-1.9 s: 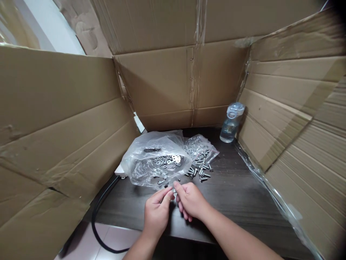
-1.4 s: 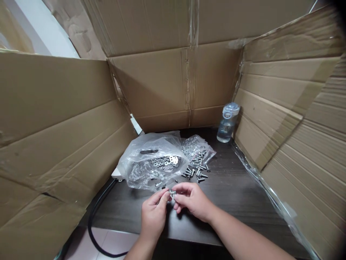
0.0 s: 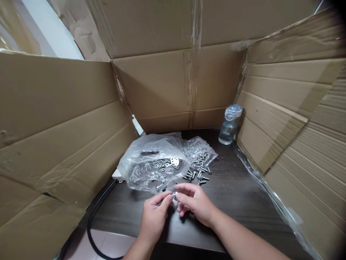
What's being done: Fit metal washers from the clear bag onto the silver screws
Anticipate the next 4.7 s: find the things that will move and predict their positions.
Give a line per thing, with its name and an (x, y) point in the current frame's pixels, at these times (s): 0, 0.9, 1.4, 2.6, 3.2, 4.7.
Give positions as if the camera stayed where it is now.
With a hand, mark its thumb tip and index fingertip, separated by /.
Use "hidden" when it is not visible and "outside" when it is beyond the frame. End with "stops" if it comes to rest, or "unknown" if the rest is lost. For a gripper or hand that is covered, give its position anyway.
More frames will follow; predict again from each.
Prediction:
right hand: (178, 193)/(174, 190) (176, 203)/(172, 195) (178, 184)/(174, 195) (176, 189)/(175, 194) (175, 197)/(175, 193) (176, 203)/(177, 193)

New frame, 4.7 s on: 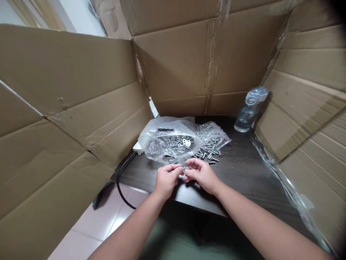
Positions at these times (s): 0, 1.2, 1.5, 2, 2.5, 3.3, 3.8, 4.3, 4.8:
left hand: (184, 167)/(183, 167) (183, 169)/(184, 168) (183, 168)/(184, 168) (183, 168)/(184, 169) (184, 168)/(184, 168) (184, 168)/(183, 168) (186, 169)/(182, 162) (187, 168)/(183, 163) (184, 165)/(181, 160)
right hand: (185, 169)/(185, 164) (185, 168)/(186, 171) (186, 163)/(188, 174) (187, 166)/(187, 171) (186, 167)/(186, 170) (184, 166)/(185, 170) (184, 166)/(184, 167) (187, 168)/(186, 163) (184, 164)/(184, 162)

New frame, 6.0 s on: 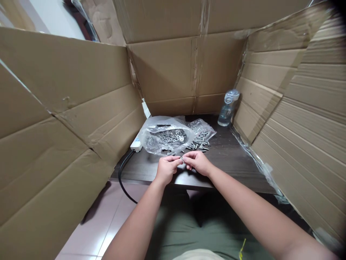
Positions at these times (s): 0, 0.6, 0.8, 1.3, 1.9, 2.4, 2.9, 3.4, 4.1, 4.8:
right hand: (183, 159)/(183, 162) (182, 156)/(184, 164) (182, 157)/(182, 159) (182, 154)/(182, 162) (182, 158)/(183, 157) (181, 160)/(182, 158) (184, 155)/(184, 164) (186, 150)/(184, 162) (183, 155)/(184, 163) (184, 158)/(186, 163)

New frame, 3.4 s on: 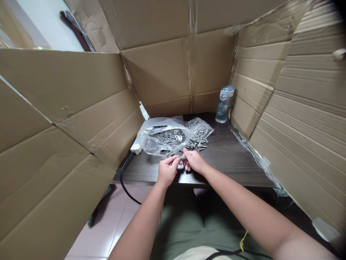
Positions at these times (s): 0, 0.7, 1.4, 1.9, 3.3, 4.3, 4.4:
silver screw: hidden hidden hidden hidden (181, 162) (175, 156) (171, 155)
left hand: (179, 159)/(181, 158) (179, 158)/(182, 159) (183, 162)/(185, 158) (180, 157)/(182, 156) (175, 154)/(179, 154) (175, 155)/(179, 157) (169, 154)/(173, 155)
right hand: (182, 149)/(182, 161) (180, 154)/(182, 162) (182, 157)/(184, 162) (183, 151)/(187, 159) (185, 159)/(184, 161) (177, 153)/(178, 158) (173, 148)/(174, 152)

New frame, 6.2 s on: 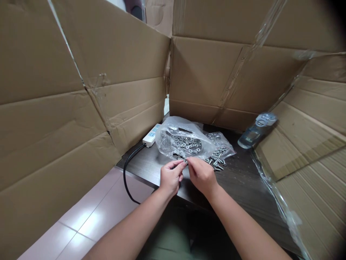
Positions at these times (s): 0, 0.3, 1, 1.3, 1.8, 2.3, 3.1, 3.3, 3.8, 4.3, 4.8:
silver screw: (185, 162) (186, 161) (188, 165) (186, 164) (196, 169) (194, 169) (194, 172) (196, 171) stops
small metal washer: (187, 161) (191, 154) hidden hidden hidden hidden hidden hidden hidden hidden hidden
metal washer: hidden hidden hidden (192, 157) (197, 168) (195, 170) (195, 172) (196, 171) stops
left hand: (186, 163)/(184, 161) (186, 163)/(183, 158) (187, 166)/(188, 162) (183, 162)/(186, 160) (195, 169)/(195, 166) (193, 167)/(194, 164) (195, 170)/(195, 167) (197, 172)/(198, 169) (200, 165)/(199, 169) (199, 168)/(196, 171) (196, 168)/(194, 165)
right hand: (189, 166)/(183, 162) (193, 157)/(188, 152) (184, 152)/(181, 149) (192, 159)/(191, 156) (200, 171)/(197, 168) (197, 173)/(194, 169) (196, 171)/(194, 181) (198, 165)/(195, 177) (201, 167)/(198, 169) (200, 165)/(198, 173) (200, 172)/(197, 169)

